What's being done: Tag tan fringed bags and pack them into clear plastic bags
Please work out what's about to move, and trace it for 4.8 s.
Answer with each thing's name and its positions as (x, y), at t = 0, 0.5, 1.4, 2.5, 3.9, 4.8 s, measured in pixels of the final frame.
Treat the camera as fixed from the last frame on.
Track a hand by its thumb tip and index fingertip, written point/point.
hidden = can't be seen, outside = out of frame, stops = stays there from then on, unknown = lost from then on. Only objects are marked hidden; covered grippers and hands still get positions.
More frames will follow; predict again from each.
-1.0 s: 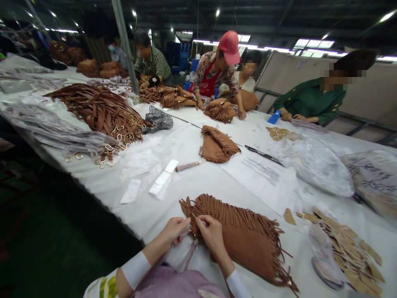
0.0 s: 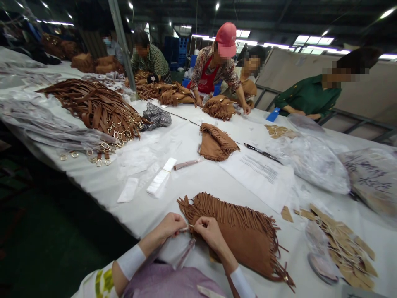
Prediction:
tan fringed bag with strap: (237, 234) (236, 233) (235, 233) (240, 229) (233, 222) (233, 221)
kraft paper hang tag with string: (214, 256) (212, 256) (214, 261) (212, 246) hidden hidden
left hand: (187, 225)/(184, 227) (186, 226)/(184, 226) (190, 229)/(186, 233) (194, 211)/(193, 219) (191, 221)/(191, 224) (190, 222)/(192, 225)
right hand: (197, 227)/(197, 231) (194, 228)/(192, 232) (192, 229)/(188, 233) (201, 208)/(198, 210) (196, 216)/(192, 218) (195, 216)/(192, 211)

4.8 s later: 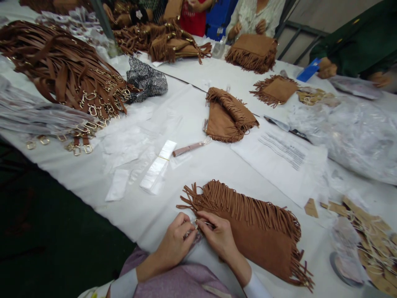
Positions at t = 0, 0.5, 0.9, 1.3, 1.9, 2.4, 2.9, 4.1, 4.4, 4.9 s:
tan fringed bag with strap: (251, 233) (251, 232) (250, 231) (250, 230) (249, 230) (250, 230) (251, 232) (267, 253) (270, 259) (270, 254)
kraft paper hang tag with string: hidden (221, 257) (220, 255) (219, 253) (219, 253) (219, 253) (220, 255) (222, 257) (223, 258) (220, 217)
left hand: (194, 229)/(196, 233) (193, 231)/(196, 234) (193, 230)/(195, 234) (193, 230)/(195, 233) (193, 231)/(196, 234) (187, 218)/(192, 220) (188, 216)/(192, 215) (205, 221)/(205, 224) (203, 214)/(202, 223) (205, 210)/(205, 202)
right hand: (200, 220)/(196, 214) (199, 217)/(194, 219) (200, 221)/(197, 224) (205, 218)/(197, 212) (197, 220)/(190, 220) (198, 218)/(196, 224) (197, 220)/(196, 222) (210, 223)/(207, 223) (217, 226)/(214, 218) (218, 219)/(213, 219)

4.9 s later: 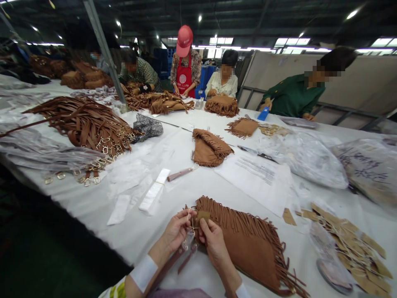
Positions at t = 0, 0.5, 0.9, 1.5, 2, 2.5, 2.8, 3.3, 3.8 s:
tan fringed bag with strap: (242, 243) (240, 242) (237, 239) (233, 244) (232, 244) (230, 249) (228, 256) (215, 277) (222, 286)
kraft paper hang tag with string: (203, 219) (189, 218) (180, 217) (162, 218) (163, 222) (163, 222) (164, 222) (166, 223) (181, 225)
left hand: (192, 217)/(192, 212) (196, 221)/(198, 219) (175, 208)/(179, 205) (174, 224)/(172, 227) (201, 233)/(198, 233) (200, 232)/(199, 236) (196, 228)/(196, 236) (189, 252)/(192, 240) (198, 241)/(197, 239)
right hand: (201, 220)/(199, 224) (194, 226)/(189, 230) (209, 227)/(207, 225) outside (283, 289)/outside outside (268, 282)/(254, 273) (257, 293)/(251, 279) outside

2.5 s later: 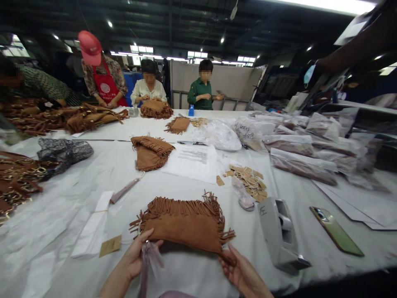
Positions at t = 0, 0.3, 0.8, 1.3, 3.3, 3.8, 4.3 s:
tan fringed bag with strap: (183, 226) (181, 232) (173, 258) (182, 259) hidden hidden hidden
kraft paper hang tag with string: (110, 246) (112, 245) (115, 244) (135, 236) hidden hidden hidden
left hand: (156, 229)/(157, 233) (149, 229)/(150, 235) (143, 254)/(149, 242) (155, 238)/(156, 237) unknown
right hand: (226, 243)/(223, 251) (207, 231)/(202, 231) (203, 244)/(201, 237) (209, 250)/(204, 252) unknown

